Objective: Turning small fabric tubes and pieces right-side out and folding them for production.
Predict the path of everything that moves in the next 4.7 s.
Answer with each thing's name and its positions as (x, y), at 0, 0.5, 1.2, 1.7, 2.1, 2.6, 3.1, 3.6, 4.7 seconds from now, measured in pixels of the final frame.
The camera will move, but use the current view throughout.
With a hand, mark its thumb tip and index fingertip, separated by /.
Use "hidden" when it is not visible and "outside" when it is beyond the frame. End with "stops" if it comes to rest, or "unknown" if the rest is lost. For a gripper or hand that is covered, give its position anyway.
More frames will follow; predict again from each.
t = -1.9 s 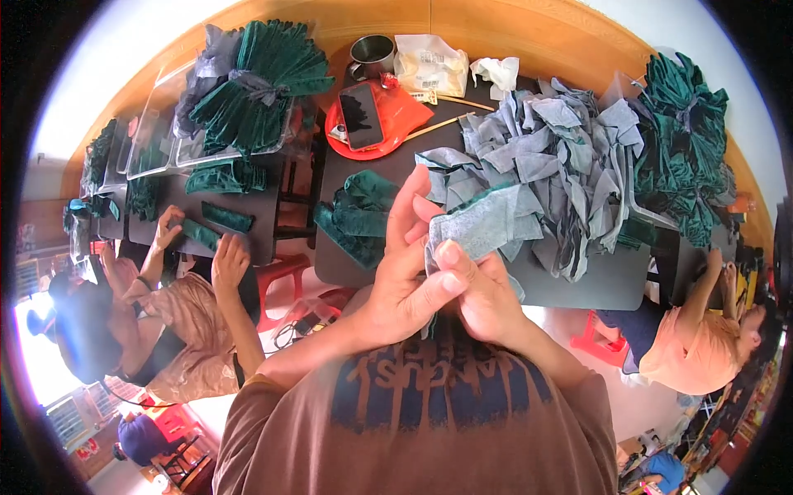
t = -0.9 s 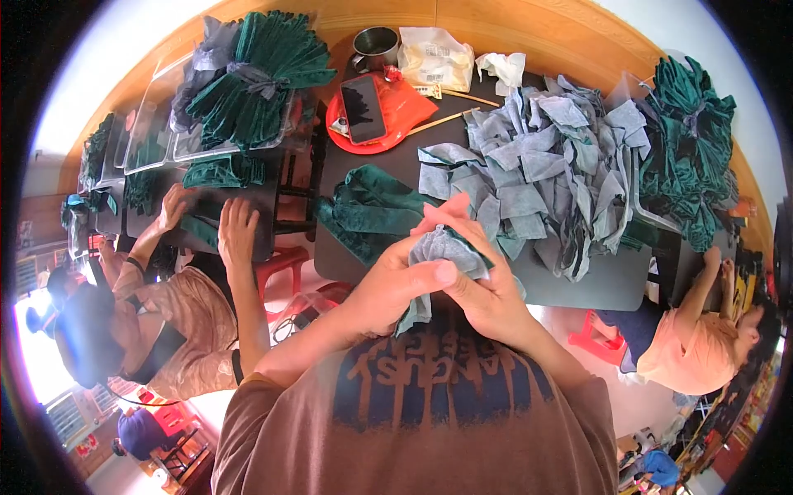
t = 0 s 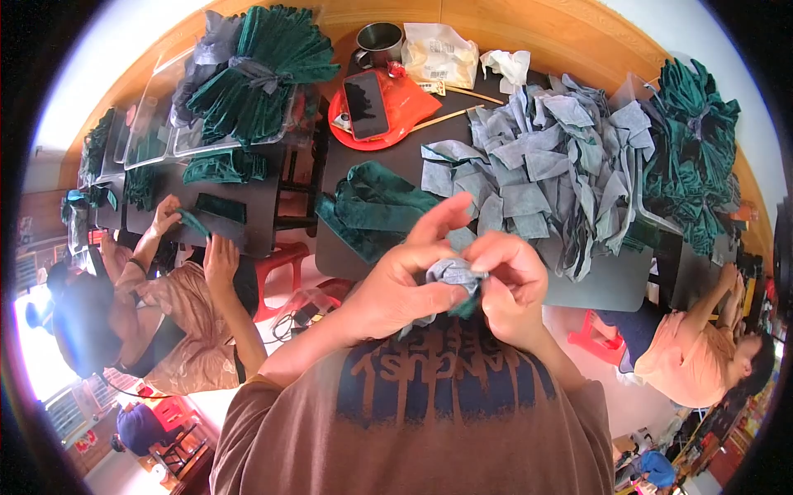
green velvet fabric tube with grey backing: (454, 278) (448, 273) (440, 264) (460, 275) (458, 287) (447, 267) (454, 257) (478, 275) (480, 275)
left hand: (462, 295)/(469, 280) (446, 278)/(450, 263) (437, 263)/(439, 249) (442, 287)/(449, 266) (444, 281)/(454, 251) (430, 258)/(429, 246) (436, 257)/(432, 248) (394, 248)/(414, 262) (428, 289)/(450, 273)
right hand: (475, 278)/(479, 264) (466, 291)/(471, 285) (457, 282)/(460, 266) (468, 276)/(471, 254) (457, 282)/(471, 268) (460, 279)/(479, 239) (467, 265)/(466, 256) (509, 269)/(496, 271) (493, 267)/(472, 259)

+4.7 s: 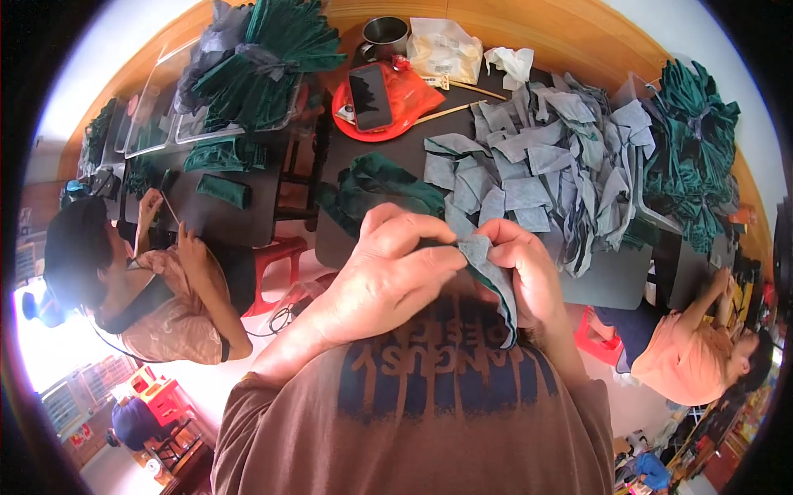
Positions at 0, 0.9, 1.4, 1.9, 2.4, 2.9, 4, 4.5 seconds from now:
green velvet fabric tube with grey backing: (483, 262) (510, 251) (505, 215) (512, 202) (518, 230) (494, 221) (486, 234) (473, 245)
left hand: (430, 276)/(454, 259) (433, 279)/(474, 246) (455, 297)/(498, 233) (468, 283)/(493, 214) (453, 294)/(502, 242) (482, 310)/(498, 242) (450, 269)/(485, 278) (456, 255)/(472, 274)
right hand: (496, 254)/(475, 246) (500, 235)/(494, 212) (533, 213)/(476, 209) (525, 208)/(446, 206) (584, 219)/(464, 171) (489, 236)/(419, 227) (480, 242)/(407, 229) (496, 251)/(445, 208)

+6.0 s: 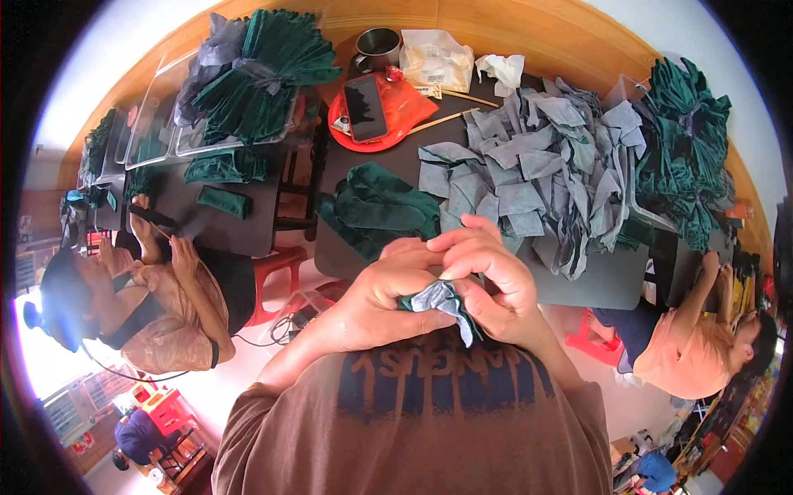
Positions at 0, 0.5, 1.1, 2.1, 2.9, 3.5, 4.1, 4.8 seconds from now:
green velvet fabric tube with grey backing: (440, 301) (428, 302) (410, 292) (555, 276) (444, 261) (422, 264) (442, 290) (467, 274)
left hand: (446, 324)/(452, 309) (429, 322)/(432, 304) (408, 301)/(420, 293) (536, 273)/(553, 256) (418, 285)/(430, 253) (401, 255)/(418, 244) (428, 272)/(438, 268) (459, 243)/(467, 230)
right hand: (460, 286)/(454, 278) (448, 294)/(441, 280) (440, 295)/(445, 285) (565, 301)/(583, 287) (438, 260)/(459, 239) (432, 261)/(438, 245) (453, 291)/(446, 271) (489, 298)/(502, 293)

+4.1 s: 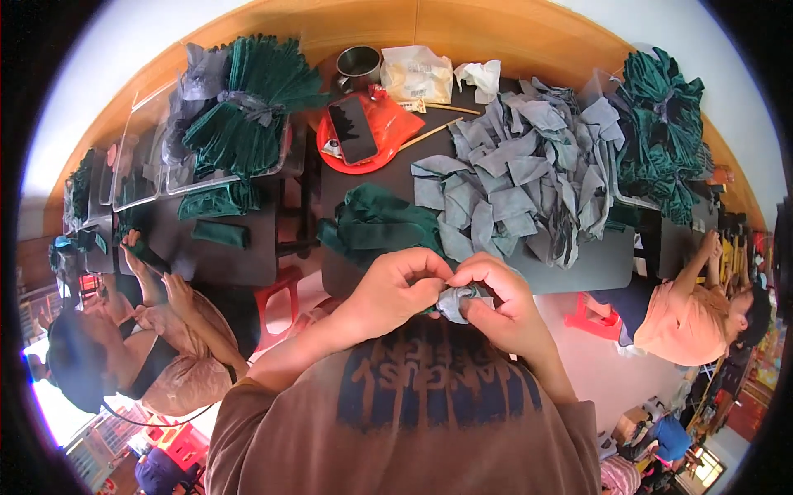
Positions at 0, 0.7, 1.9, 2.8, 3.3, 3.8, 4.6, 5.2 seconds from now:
green velvet fabric tube with grey backing: (457, 301) (588, 297) (387, 225) (402, 248) (401, 237) stops
green velvet fabric tube with grey backing: (482, 225) (482, 225) (482, 225) (487, 250) (522, 274) (545, 287) (535, 257) (520, 273)
left hand: (442, 286)/(451, 281) (468, 257)/(473, 244) (361, 217)/(374, 214) (393, 245)/(394, 216) (393, 244)/(392, 216) (447, 259)/(448, 231) (494, 292)/(500, 282) (497, 264)/(500, 276)
right hand: (467, 300)/(461, 285) (500, 302)/(511, 296) (475, 281)/(469, 260) (504, 279)/(510, 270) (548, 269)/(538, 268) (600, 284)/(558, 289) (517, 286)/(516, 274) (517, 287)/(517, 284)

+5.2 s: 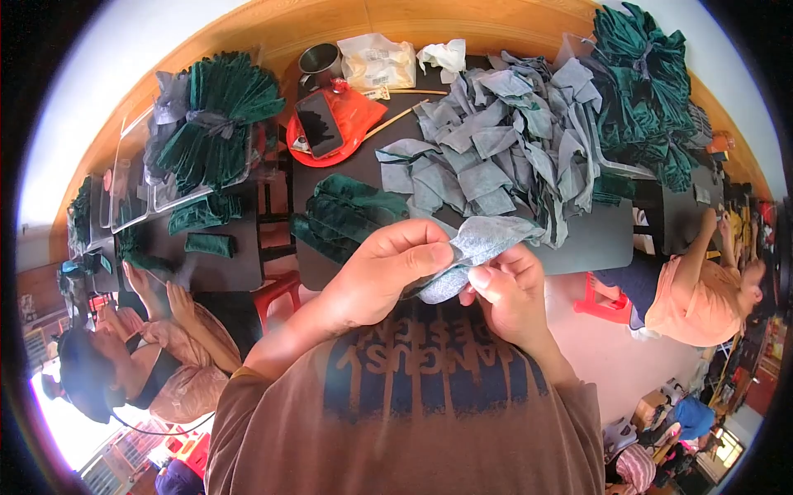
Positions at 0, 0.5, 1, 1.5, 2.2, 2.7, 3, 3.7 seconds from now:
green velvet fabric tube with grey backing: (473, 251) (462, 245) (462, 260) (470, 257) (470, 267) (471, 262) (482, 247) (498, 251)
left hand: (443, 243)/(450, 256) (448, 257)/(454, 256) (437, 250)/(456, 257) (452, 283)/(454, 268) (440, 256)/(449, 263) (435, 296)/(459, 288) (433, 272)/(464, 260) (455, 340)/(499, 261)
right hand: (473, 268)/(473, 264) (489, 253)/(489, 263) (465, 280)/(461, 283) (479, 270)/(482, 270) (479, 284)/(476, 291) (483, 281)/(487, 293) (475, 270)/(491, 278) (522, 245)/(463, 227)

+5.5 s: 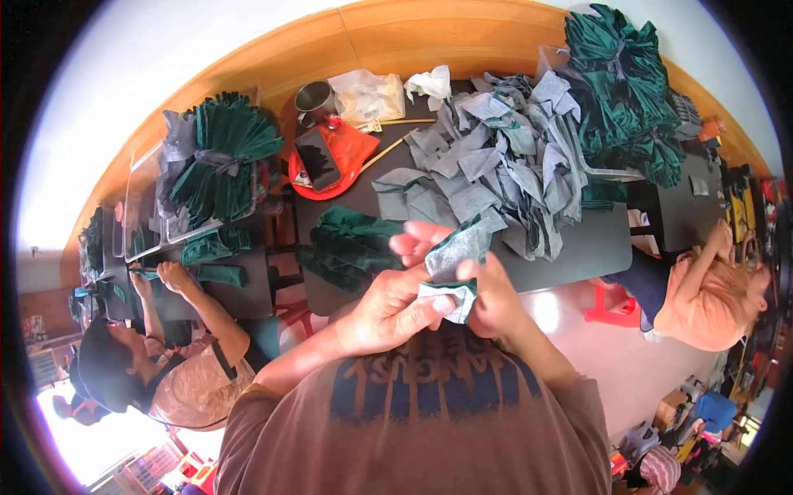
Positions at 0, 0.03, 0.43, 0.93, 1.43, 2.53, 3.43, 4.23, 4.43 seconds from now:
green velvet fabric tube with grey backing: (455, 266) (455, 266) (449, 278) (424, 283) (436, 295) (427, 297) (429, 300) (427, 292) (429, 292)
left hand: (449, 307)/(458, 295) (450, 304)/(459, 294) (439, 332)/(458, 303) (388, 254)/(432, 293) (444, 304)/(455, 288) (428, 301)/(432, 288) (429, 306)/(433, 289) (425, 297)/(436, 276) (427, 295)/(436, 271)
right hand: (466, 261)/(416, 234) (482, 256)/(427, 222) (467, 262)/(410, 243) (431, 288)/(410, 244) (460, 284)/(446, 267) (459, 302)/(454, 291) (447, 311)/(449, 286) (446, 308)/(452, 296) (446, 311)/(455, 301)

